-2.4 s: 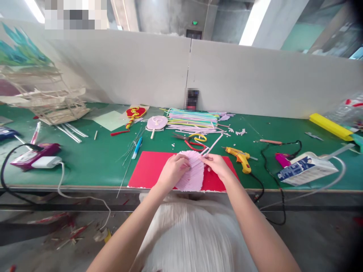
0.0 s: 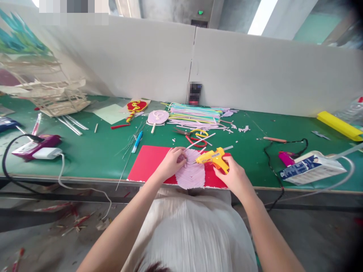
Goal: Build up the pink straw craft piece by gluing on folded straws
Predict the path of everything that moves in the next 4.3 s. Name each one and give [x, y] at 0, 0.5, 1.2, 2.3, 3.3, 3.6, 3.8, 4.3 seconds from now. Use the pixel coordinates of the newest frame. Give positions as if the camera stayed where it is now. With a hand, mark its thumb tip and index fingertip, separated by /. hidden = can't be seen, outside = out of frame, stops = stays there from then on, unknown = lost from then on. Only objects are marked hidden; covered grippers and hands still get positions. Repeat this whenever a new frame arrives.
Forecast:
yellow hot glue gun: [216, 157] [215, 158] [216, 158] [222, 157] [226, 155] [241, 152] [250, 154] [246, 154]
left hand: [184, 160]/[187, 159] [184, 160]/[186, 159] [184, 161]/[186, 159] [184, 161]/[186, 159] [183, 161]/[186, 160] [183, 161]/[187, 156] [182, 158]/[186, 152] [184, 147]/[184, 149]
right hand: [216, 168]/[220, 161] [217, 169]/[219, 163] [219, 169]/[219, 164] [225, 166]/[226, 162] [229, 164]/[230, 161] [235, 159]/[245, 157] [245, 158]/[254, 159] [246, 155]/[247, 152]

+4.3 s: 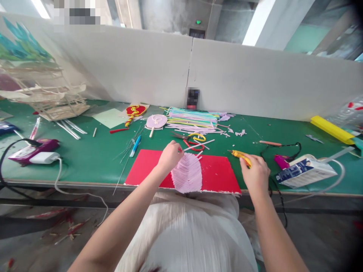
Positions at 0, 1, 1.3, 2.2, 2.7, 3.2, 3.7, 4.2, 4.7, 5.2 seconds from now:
folded pink straw: [200, 144] [212, 148] [211, 148] [214, 151] [214, 152] [215, 151] [215, 150] [215, 148] [210, 153] [215, 153]
left hand: [182, 151]/[182, 153] [184, 170]/[189, 172] [182, 171]/[186, 171] [183, 179]/[183, 165] [185, 182]/[181, 166] [186, 181]/[186, 167] stops
right hand: [242, 158]/[243, 155] [207, 151]/[208, 151] [203, 152]/[206, 154] [206, 153]/[210, 156] [207, 154]/[211, 157] [207, 155]/[211, 157] [204, 153]/[210, 157] [206, 154]/[209, 157] [206, 154]/[208, 156] [199, 173]/[198, 159]

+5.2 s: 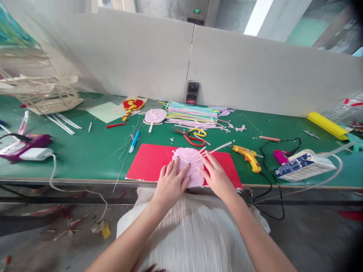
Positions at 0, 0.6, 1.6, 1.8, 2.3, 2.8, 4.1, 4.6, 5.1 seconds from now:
right hand: [200, 169]/[199, 155] [201, 176]/[198, 160] stops

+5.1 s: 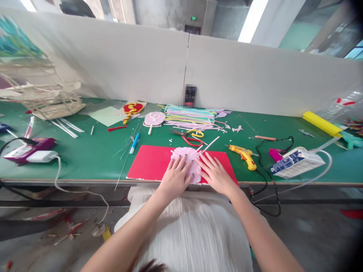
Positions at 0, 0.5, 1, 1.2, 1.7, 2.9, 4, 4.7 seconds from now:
right hand: [199, 173]/[195, 159] [199, 172]/[195, 159] [198, 171]/[194, 159] [198, 171]/[194, 159] [198, 171]/[194, 159] [200, 155]/[197, 156] [199, 164]/[195, 159] [200, 164]/[193, 159]

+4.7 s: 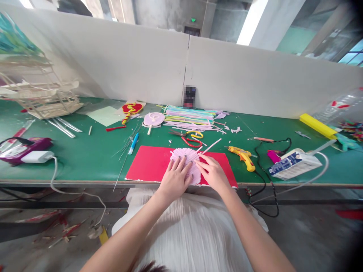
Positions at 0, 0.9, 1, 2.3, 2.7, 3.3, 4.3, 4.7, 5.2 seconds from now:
pink straw craft piece: [187, 166] [188, 167] [187, 167] [190, 153] [185, 149] stops
folded pink straw: [210, 147] [211, 147] [211, 147] [218, 132] [218, 134] [217, 134] [221, 136] [220, 136] [215, 132]
left hand: [191, 175]/[192, 163] [182, 168]/[184, 154] [176, 162]/[178, 150] [170, 129]/[182, 138] [185, 145]/[182, 143] stops
right hand: [199, 165]/[193, 160] [203, 163]/[196, 156] [203, 161]/[198, 155] [201, 140]/[196, 141] [198, 140]/[193, 141] [202, 139]/[200, 140] [206, 138]/[204, 143] [205, 138]/[202, 142] [195, 143]/[193, 142]

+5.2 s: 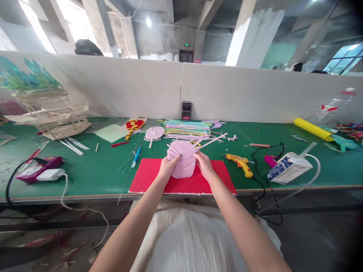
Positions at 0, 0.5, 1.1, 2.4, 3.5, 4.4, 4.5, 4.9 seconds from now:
folded pink straw: [210, 142] [209, 142] [211, 142] [211, 141] [211, 142] [206, 138] [195, 135] [177, 134]
left hand: [182, 156]/[179, 155] [183, 156]/[179, 156] [183, 157]/[179, 157] [183, 157]/[179, 156] [183, 157]/[179, 156] [175, 151]/[175, 151] [173, 150]/[172, 149] [170, 155]/[169, 151]
right hand: [193, 154]/[191, 153] [193, 153]/[191, 152] [194, 154]/[194, 151] [195, 153]/[196, 152] [195, 153]/[195, 151] [192, 153]/[190, 152] [189, 156]/[189, 151] [195, 152]/[194, 145]

